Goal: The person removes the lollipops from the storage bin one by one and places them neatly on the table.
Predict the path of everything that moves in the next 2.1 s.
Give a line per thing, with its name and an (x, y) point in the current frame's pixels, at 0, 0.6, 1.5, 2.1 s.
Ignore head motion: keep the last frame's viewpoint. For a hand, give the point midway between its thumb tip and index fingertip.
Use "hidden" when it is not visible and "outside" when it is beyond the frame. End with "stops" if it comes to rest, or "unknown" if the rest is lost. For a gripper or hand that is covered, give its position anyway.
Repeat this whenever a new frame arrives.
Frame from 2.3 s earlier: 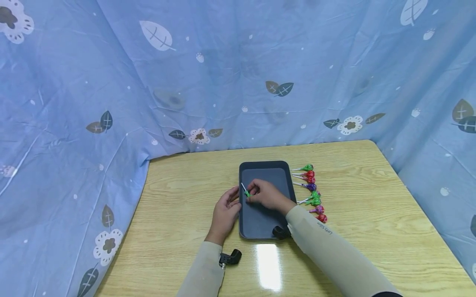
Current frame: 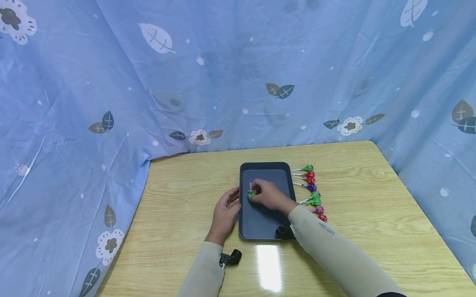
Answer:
green lollipop: (251, 193) (263, 189) (299, 199) (325, 216)
right hand: (252, 196) (263, 191) (299, 200) (325, 216)

